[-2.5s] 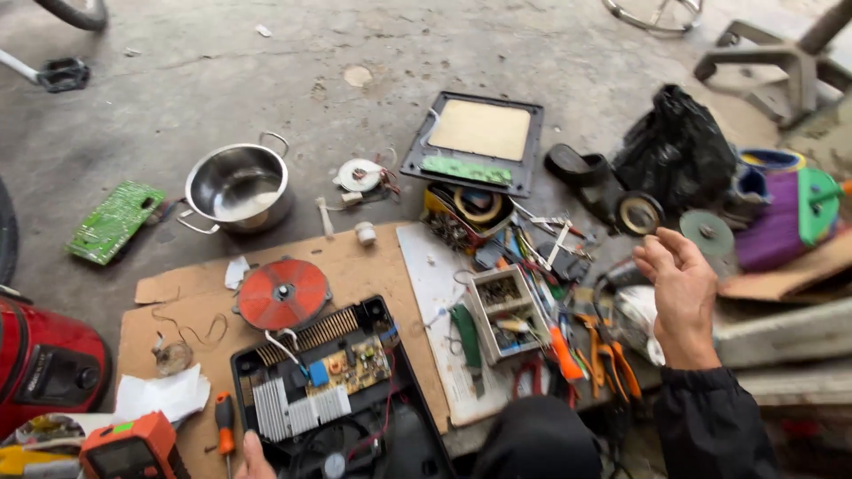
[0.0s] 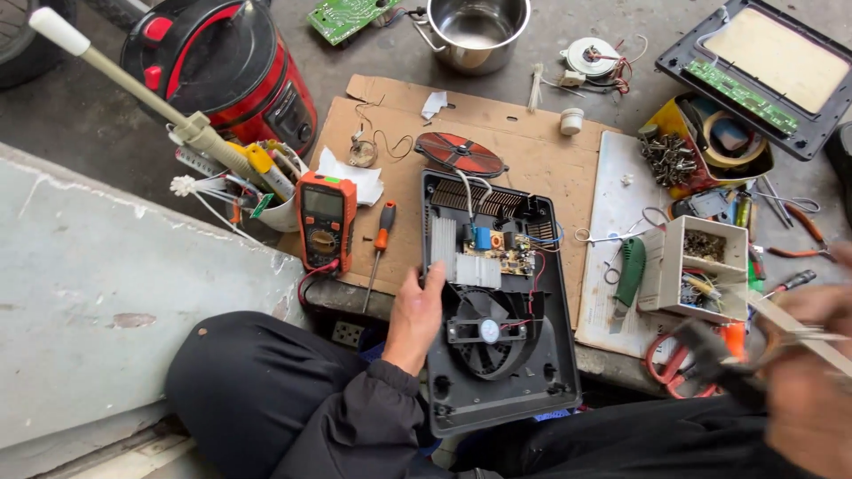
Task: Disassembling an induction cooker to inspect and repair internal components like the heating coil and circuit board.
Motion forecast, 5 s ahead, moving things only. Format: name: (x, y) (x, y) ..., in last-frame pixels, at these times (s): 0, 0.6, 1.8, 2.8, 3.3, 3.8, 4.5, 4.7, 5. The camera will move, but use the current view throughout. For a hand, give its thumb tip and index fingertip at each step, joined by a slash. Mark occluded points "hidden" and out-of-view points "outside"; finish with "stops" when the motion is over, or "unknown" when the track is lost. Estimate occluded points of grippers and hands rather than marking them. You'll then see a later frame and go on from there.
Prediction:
helping-hands magnifier with metal clips: (759, 357) (643, 273) (502, 276) stops
black induction cooker base with circuit board and fan: (495, 303) (474, 318) (479, 306) (481, 298) stops
left hand: (439, 267)/(434, 278) (402, 288)/(410, 296) (401, 272)/(393, 279) (485, 268)/(489, 270) stops
right hand: (789, 351)/(806, 300) (638, 287)/(613, 285) (502, 301)/(493, 303) (502, 304)/(495, 326) (500, 302)/(497, 331) (499, 303)/(496, 327) (501, 302)/(495, 318) stops

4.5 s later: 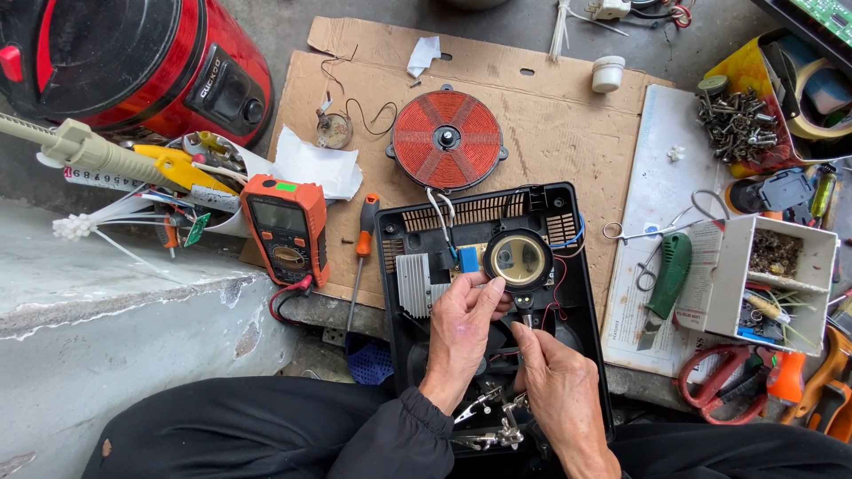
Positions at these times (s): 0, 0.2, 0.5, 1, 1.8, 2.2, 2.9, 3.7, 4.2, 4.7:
helping-hands magnifier with metal clips: (523, 302) (521, 304) (521, 306) (521, 308) (518, 314) (523, 313) (614, 314) (516, 319) stops
left hand: (500, 287)/(503, 282) (499, 289)/(502, 284) (499, 293)/(500, 285) (499, 294)/(500, 285) (532, 333)/(539, 327) (534, 334)/(539, 337) (397, 278)/(407, 296) (425, 276)/(408, 290) (424, 275)/(414, 290) (425, 274)/(399, 291)
right hand: (516, 334)/(509, 346) (517, 337)/(510, 352) (518, 341)/(509, 350) (516, 345)/(506, 351) (520, 348)/(503, 370) (522, 345)/(503, 368) (599, 329)/(570, 343) (512, 345)/(498, 366) stops

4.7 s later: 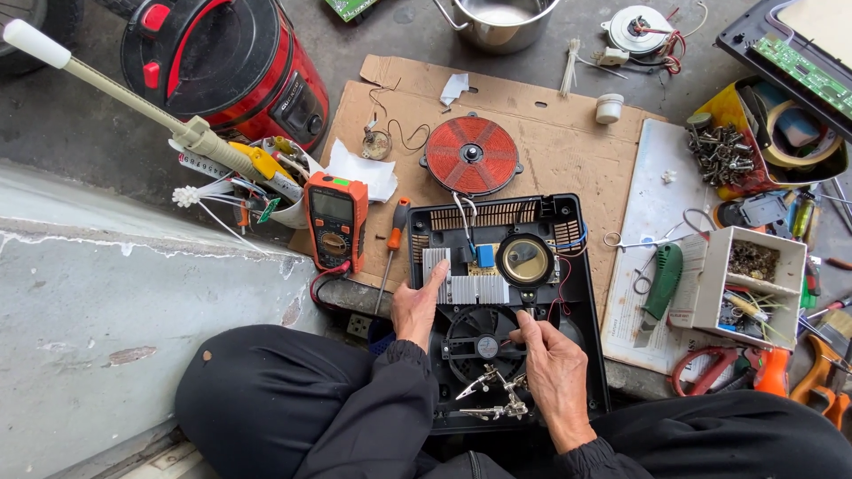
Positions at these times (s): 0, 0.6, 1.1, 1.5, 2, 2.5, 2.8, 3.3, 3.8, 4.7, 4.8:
left hand: (445, 265)/(418, 286) (444, 264)/(407, 285) (444, 265)/(409, 286) (445, 266)/(408, 287) (445, 265)/(407, 287) (491, 278)/(490, 274) (506, 278)/(506, 270) stops

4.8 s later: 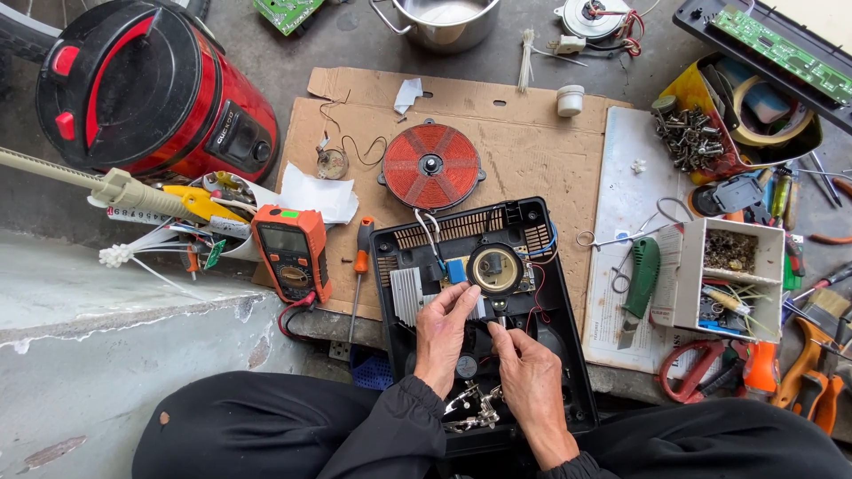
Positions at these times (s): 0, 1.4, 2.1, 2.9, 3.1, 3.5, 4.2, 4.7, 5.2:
right hand: (493, 329)/(493, 357) (491, 325)/(493, 354) (489, 328)/(492, 346) (495, 331)/(509, 348) (495, 330)/(510, 349) (492, 330)/(509, 344) (490, 333)/(501, 343) stops

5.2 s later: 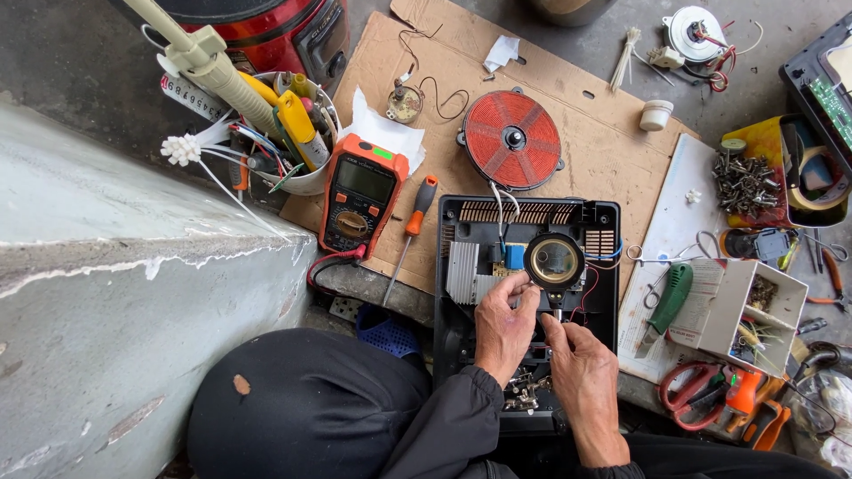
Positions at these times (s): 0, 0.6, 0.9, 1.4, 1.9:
left hand: (534, 292)/(533, 280) (537, 294)/(534, 281) (536, 294)/(534, 281) (523, 290)/(524, 274) (449, 253)/(425, 258)
right hand: (545, 324)/(548, 339) (547, 323)/(548, 340) (546, 323)/(546, 344) (557, 324)/(553, 343) (560, 327)/(553, 358)

